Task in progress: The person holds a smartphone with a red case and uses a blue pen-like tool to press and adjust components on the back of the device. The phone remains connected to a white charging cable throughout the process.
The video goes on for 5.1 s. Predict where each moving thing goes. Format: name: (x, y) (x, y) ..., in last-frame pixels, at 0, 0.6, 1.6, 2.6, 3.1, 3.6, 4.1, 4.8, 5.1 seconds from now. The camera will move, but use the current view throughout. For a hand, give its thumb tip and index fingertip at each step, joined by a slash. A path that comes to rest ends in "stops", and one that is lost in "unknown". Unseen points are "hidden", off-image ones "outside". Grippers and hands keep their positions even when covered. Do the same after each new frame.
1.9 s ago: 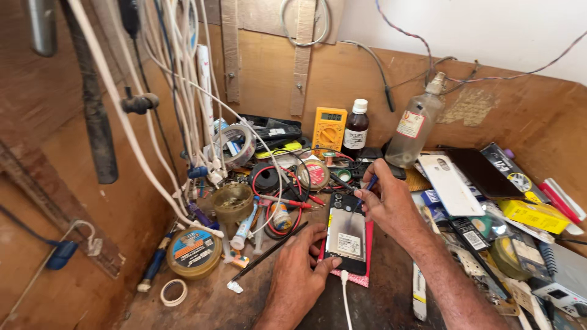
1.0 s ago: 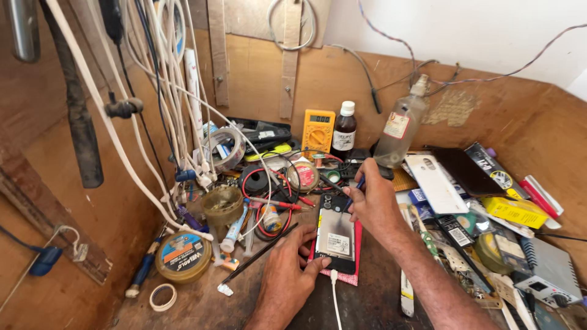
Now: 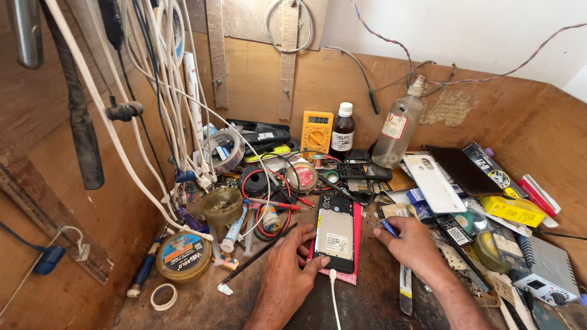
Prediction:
blue precision screwdriver: (390, 228) (390, 232) (382, 222) (343, 203) (345, 203) (352, 203) (349, 204) (357, 192) (364, 172)
right hand: (378, 234)/(384, 233) (376, 238)/(380, 230) (373, 223)/(381, 220) (333, 208)/(337, 206) (333, 209)/(336, 206) (337, 207)/(339, 207) (335, 208)/(339, 208) (345, 195)/(349, 194) (356, 177)/(353, 176)

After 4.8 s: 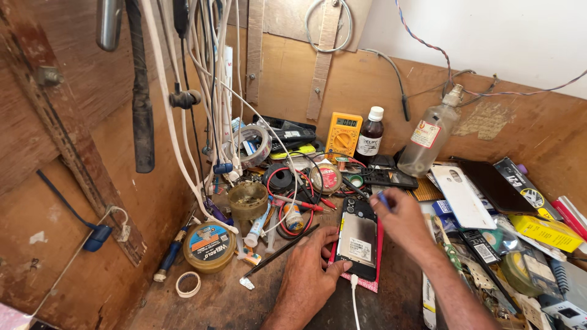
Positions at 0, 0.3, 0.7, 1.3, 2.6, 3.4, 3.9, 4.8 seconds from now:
blue precision screwdriver: (383, 200) (396, 180) (393, 199) (393, 209) (389, 210) (383, 204) (384, 205) (373, 190)
right hand: (372, 201)/(374, 201) (388, 185)/(383, 183) (389, 198)/(398, 191) (389, 208)/(402, 196) (383, 209)/(396, 198) (379, 200)/(390, 191) (380, 202)/(390, 193) (364, 193)/(375, 184)

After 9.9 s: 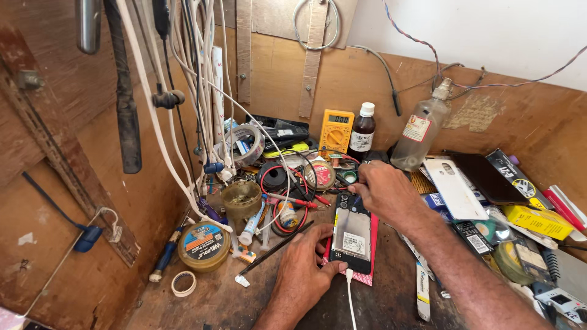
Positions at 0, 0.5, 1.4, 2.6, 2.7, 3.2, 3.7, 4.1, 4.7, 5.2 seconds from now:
blue precision screwdriver: (360, 185) (366, 186) (422, 224) (398, 229) (397, 229) (384, 229) (379, 233) (387, 228) (358, 244) (355, 246)
left hand: (345, 268)/(333, 230) (344, 267)/(333, 229) (346, 269)/(334, 227) (346, 271)/(334, 229) (346, 271)/(334, 231) (327, 248)/(330, 225) (336, 261)/(330, 228) (336, 261)/(329, 228) (331, 260)/(330, 228) (330, 259)/(329, 229)
right hand: (352, 188)/(367, 185) (357, 193)/(362, 183) (415, 222)/(421, 218) (387, 240)/(396, 238) (386, 240)/(396, 238) (374, 239)/(377, 235) (369, 241)/(368, 241) (376, 237)/(374, 237) (352, 254)/(356, 246) (348, 254)/(354, 248)

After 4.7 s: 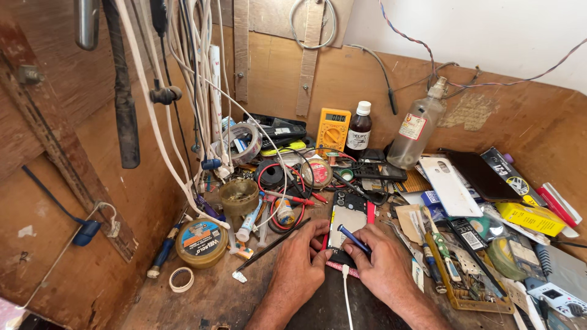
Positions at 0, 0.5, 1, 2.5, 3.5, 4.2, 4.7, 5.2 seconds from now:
blue precision screwdriver: (354, 239) (352, 241) (353, 241) (362, 233) (342, 241) (348, 240) (339, 240) (355, 233)
left hand: (328, 254)/(327, 223) (327, 254)/(326, 224) (326, 253)/(323, 222) (326, 252)/(323, 223) (319, 247)/(322, 221) stops
right hand: (349, 249)/(352, 241) (344, 248)/(350, 243) (344, 250)/(351, 242) (354, 241)/(357, 242) (338, 249)/(345, 240) (336, 251)/(346, 244) (339, 249)/(346, 242) (347, 240)/(355, 239)

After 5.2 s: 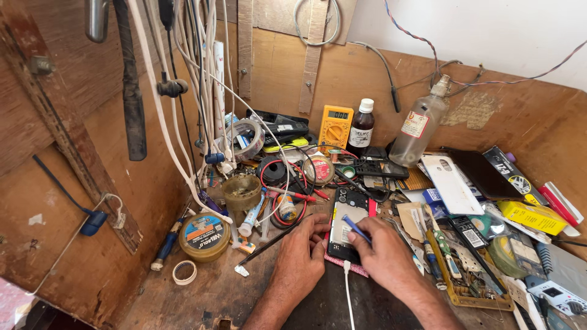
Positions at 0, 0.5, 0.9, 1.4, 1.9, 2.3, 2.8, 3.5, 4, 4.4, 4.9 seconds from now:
blue precision screwdriver: (357, 230) (349, 237) (359, 234) (352, 236) (363, 226) (364, 233) (370, 229) (409, 231) (395, 233) (380, 237) (376, 237)
left hand: (321, 244)/(324, 218) (320, 244)/(324, 218) (320, 244)/(324, 218) (319, 245)/(324, 218) (330, 234)/(335, 217) (345, 234)/(347, 224) (347, 237)/(342, 228) (331, 231)/(318, 222) stops
right hand: (349, 237)/(357, 236) (345, 243)/(354, 235) (350, 240)/(356, 239) (343, 246)/(353, 240) (355, 232)/(359, 233) (355, 235)/(361, 232) (363, 235)/(360, 236) (408, 229)/(406, 223) (387, 231)/(412, 210) (373, 235)/(395, 215) (369, 236)/(391, 217)

